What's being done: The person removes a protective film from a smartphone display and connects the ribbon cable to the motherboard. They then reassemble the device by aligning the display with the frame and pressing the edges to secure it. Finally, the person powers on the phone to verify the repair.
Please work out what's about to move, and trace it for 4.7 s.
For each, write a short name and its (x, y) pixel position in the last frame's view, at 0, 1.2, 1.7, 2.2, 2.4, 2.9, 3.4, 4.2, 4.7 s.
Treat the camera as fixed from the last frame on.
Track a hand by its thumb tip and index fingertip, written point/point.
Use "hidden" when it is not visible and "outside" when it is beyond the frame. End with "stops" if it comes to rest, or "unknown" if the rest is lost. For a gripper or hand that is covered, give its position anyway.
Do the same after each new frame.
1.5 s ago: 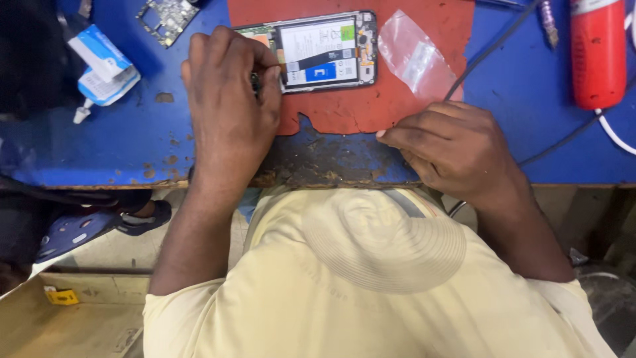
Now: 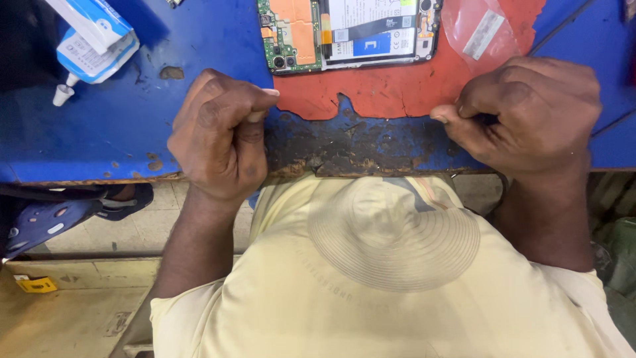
opened smartphone with exposed battery and motherboard: (350, 32) (345, 47) (332, 64) (327, 74) (327, 74) (327, 74) (327, 74) (334, 72) (350, 74)
left hand: (262, 89)/(261, 93) (286, 108)/(246, 114) (277, 118)/(238, 116) (261, 136)/(243, 114) (253, 126)/(245, 117) (252, 96)/(232, 96) (256, 93)/(232, 108) (230, 216)/(231, 188) outside
right hand: (433, 105)/(476, 101) (396, 94)/(413, 34) (363, 133)/(395, 73) (413, 143)/(446, 49) (560, 145)/(546, 12) outside (382, 137)/(416, 83) (415, 85)/(396, 29) (403, 99)/(393, 94)

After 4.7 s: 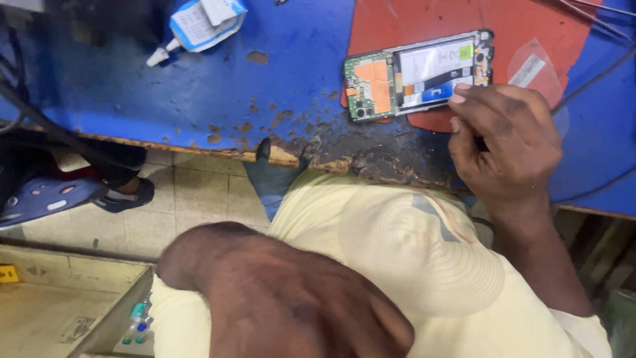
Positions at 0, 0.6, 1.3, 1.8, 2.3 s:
left hand: outside/(284, 348) (354, 181)/(359, 149) (365, 130)/(374, 97) (375, 144)/(396, 100) (375, 144)/(392, 106)
right hand: (459, 106)/(459, 97) (424, 81)/(398, 53) (409, 75)/(404, 65) (415, 85)/(409, 52) (414, 74)/(420, 41)

